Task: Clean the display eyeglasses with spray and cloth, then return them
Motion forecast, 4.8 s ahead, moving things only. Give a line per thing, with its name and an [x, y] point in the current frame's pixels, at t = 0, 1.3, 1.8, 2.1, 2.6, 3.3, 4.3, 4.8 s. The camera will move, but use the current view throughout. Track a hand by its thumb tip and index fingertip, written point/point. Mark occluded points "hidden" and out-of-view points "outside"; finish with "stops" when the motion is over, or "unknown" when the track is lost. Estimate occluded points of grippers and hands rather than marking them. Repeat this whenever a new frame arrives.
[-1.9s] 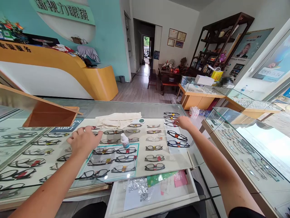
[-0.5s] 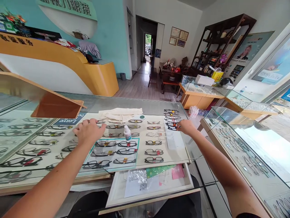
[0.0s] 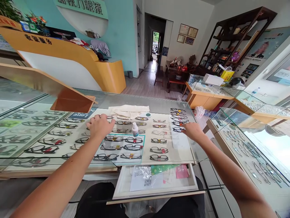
thin metal eyeglasses: [159, 121] [158, 120] [155, 118] [151, 130] [131, 193] [157, 113] stops
right hand: [182, 132]/[181, 130] [159, 123]/[158, 122] [155, 123]/[156, 119] [134, 148]/[136, 135] [139, 211]/[134, 189] [156, 115]/[157, 114] [150, 167]/[148, 159] [156, 142]/[156, 136]

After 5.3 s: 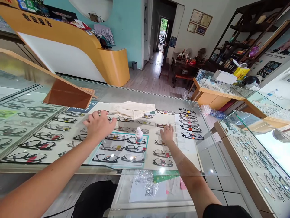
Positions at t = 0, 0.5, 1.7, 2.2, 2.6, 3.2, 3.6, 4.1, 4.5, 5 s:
red eyeglasses with yellow tag: [163, 126] [160, 126] [165, 123] [166, 122] stops
pale pink clear eyeglasses: [159, 133] [159, 133] [159, 133] [159, 133] [159, 133] [159, 133] [162, 133] [149, 208] [168, 154] [166, 127]
right hand: [161, 129]/[164, 126] [157, 134]/[160, 127] [165, 128]/[164, 124] [165, 128]/[166, 122] outside/[144, 202] [160, 143]/[164, 136] [159, 139]/[162, 134] [154, 217]/[152, 194] [167, 163]/[165, 148] [163, 129]/[166, 124]

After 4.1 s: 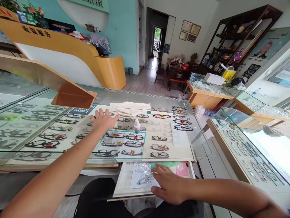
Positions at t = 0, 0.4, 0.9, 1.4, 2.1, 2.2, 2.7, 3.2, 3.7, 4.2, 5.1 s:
pale pink clear eyeglasses: [146, 179] [158, 133] [159, 119] [159, 119] [159, 116] stops
dark eyeglasses with yellow tag: [159, 138] [159, 138] [159, 138] [159, 138] [159, 138] [159, 138] [159, 138] [158, 137] [159, 141] [159, 142] [146, 178]
dark eyeglasses with red tag: [159, 147] [159, 147] [159, 147] [159, 147] [159, 147] [159, 147] [159, 147] [159, 147] [158, 146] [159, 147] [151, 186]
right hand: [150, 188]/[149, 174] [159, 143]/[158, 135] [158, 123]/[160, 119] [162, 121]/[160, 120] [161, 115]/[161, 115] [160, 116]/[160, 114] [157, 180]/[155, 176] [160, 146]/[160, 145] [160, 145]/[160, 146] [159, 148]/[160, 148] [149, 188]/[152, 184]

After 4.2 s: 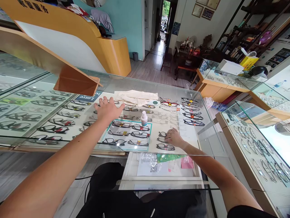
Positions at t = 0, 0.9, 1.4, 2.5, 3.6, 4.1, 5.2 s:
dark eyeglasses with yellow tag: [165, 134] [155, 175] [170, 118] [169, 107] [170, 109] stops
dark eyeglasses with red tag: [164, 139] [159, 182] [173, 126] [169, 111] [170, 114] stops
black rectangular eyeglasses: [165, 147] [165, 147] [165, 147] [165, 147] [165, 147] [165, 146] [170, 125]
left hand: [124, 103]/[112, 98] [125, 102]/[111, 98] [124, 103]/[111, 98] [123, 102]/[111, 98] [125, 103]/[112, 98] [124, 103]/[112, 98] [137, 148]/[139, 136]
right hand: [165, 140]/[166, 140] [156, 183]/[159, 178] [172, 126]/[174, 128] [169, 111]/[171, 112] [164, 167]/[163, 165] [166, 154]/[166, 153] [172, 134]/[171, 130]

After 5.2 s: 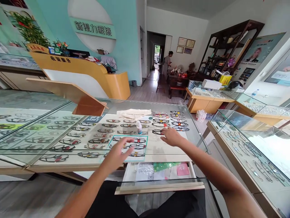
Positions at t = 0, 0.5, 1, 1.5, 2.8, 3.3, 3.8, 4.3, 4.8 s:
white drawer with wooden front: [159, 177] [160, 173] [159, 164] stops
left hand: [133, 147]/[135, 140] [143, 179]/[148, 156] [142, 157]/[140, 145] [141, 151]/[138, 144] stops
right hand: [161, 137]/[161, 135] [166, 129]/[166, 128] [187, 127]/[186, 128] [168, 129]/[168, 129] [162, 118]/[162, 118] [159, 114]/[161, 113] [160, 112]/[160, 114] [161, 112]/[161, 115] [160, 116]/[161, 117]

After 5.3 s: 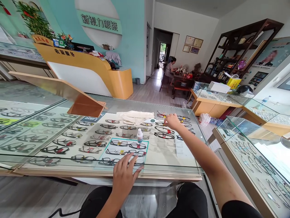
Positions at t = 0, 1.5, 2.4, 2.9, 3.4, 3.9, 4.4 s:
blue-black eyeglasses: [180, 137] hidden [183, 137] [177, 114] [168, 114] [168, 115] [179, 110]
left hand: [140, 164]/[137, 157] [141, 164]/[137, 157] [170, 161]/[171, 161] [166, 104]/[163, 110] [169, 114]/[168, 112] [170, 115]/[167, 113] [167, 111]/[162, 112]
right hand: [165, 123]/[165, 124] [167, 130]/[167, 131] [189, 139]/[187, 138] [182, 116]/[176, 114] [173, 116]/[167, 115] [170, 114]/[169, 115] [182, 109]/[180, 110]

